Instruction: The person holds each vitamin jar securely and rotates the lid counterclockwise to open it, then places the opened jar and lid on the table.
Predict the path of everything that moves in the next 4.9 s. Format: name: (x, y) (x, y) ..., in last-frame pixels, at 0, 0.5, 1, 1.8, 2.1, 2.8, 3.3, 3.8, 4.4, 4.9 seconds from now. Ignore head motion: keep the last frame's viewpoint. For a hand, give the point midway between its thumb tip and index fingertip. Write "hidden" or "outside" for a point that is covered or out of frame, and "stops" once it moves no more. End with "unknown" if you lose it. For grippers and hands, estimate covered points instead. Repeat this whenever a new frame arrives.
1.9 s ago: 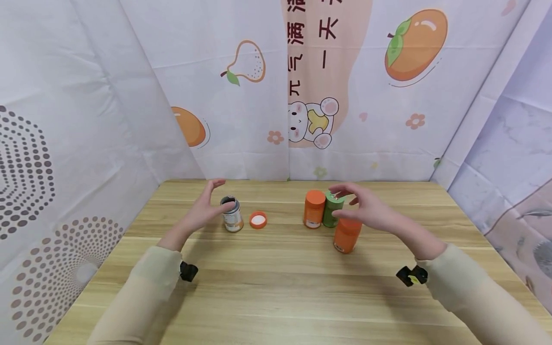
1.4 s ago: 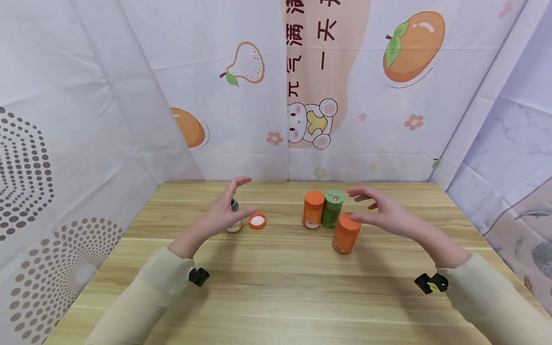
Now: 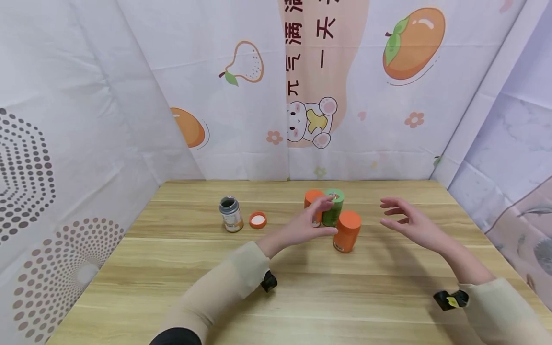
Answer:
orange vitamin jar: (346, 237) (346, 237) (345, 237) (339, 238) (323, 237) (293, 225) (287, 217) (288, 215) (291, 217) (292, 217)
orange jar lid: (350, 220) (350, 220) (350, 221) (343, 223) (329, 221) (305, 213) (302, 210) (305, 211) (309, 215) (311, 214)
left hand: (334, 213) (345, 217) (350, 226) (343, 230) (330, 228) (303, 218) (300, 215) (300, 218) (303, 222) (304, 222)
right hand: (382, 212) (386, 215) (388, 217) (382, 216) (370, 215) (341, 209) (326, 206) (316, 208) (312, 217) (310, 218)

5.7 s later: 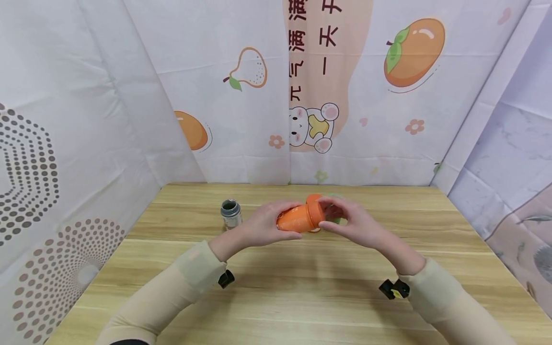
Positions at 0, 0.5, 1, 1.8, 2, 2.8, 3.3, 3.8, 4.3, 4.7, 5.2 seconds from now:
right hand: (316, 216) (314, 221) (315, 223) (317, 217) (317, 217) (318, 205) (317, 204) (315, 211) stops

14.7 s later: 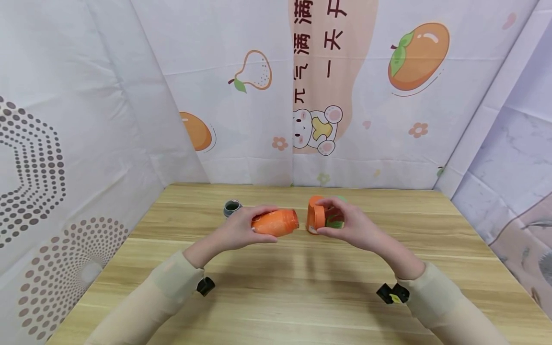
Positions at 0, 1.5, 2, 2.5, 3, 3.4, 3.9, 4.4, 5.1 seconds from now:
orange vitamin jar: (276, 223) (248, 226) (242, 233) (238, 240) (230, 241) (228, 240) stops
orange jar lid: (319, 218) (306, 223) (302, 224) (296, 225) (288, 222) (285, 220) (280, 224) (275, 227) (273, 229)
left hand: (276, 228) (249, 230) (244, 235) (242, 241) (231, 240) (228, 239) (228, 239) (225, 241) (225, 243)
right hand: (315, 221) (302, 224) (296, 226) (291, 227) (284, 226) (280, 223) (275, 226) (271, 230) (268, 231)

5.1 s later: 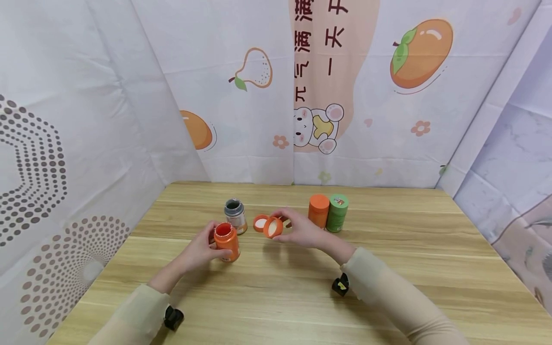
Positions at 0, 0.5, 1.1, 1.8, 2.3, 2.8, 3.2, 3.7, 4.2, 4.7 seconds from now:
orange jar lid: (273, 228) (272, 229) (269, 230) (265, 239) (263, 245) stops
left hand: (226, 242) (225, 241) (222, 239) (213, 237) (210, 238) (209, 237) (209, 236) (212, 229) (231, 220) (253, 216)
right hand: (268, 230) (267, 231) (265, 233) (261, 243) (259, 248) (260, 251) (260, 250) (265, 244) (276, 236) (291, 223)

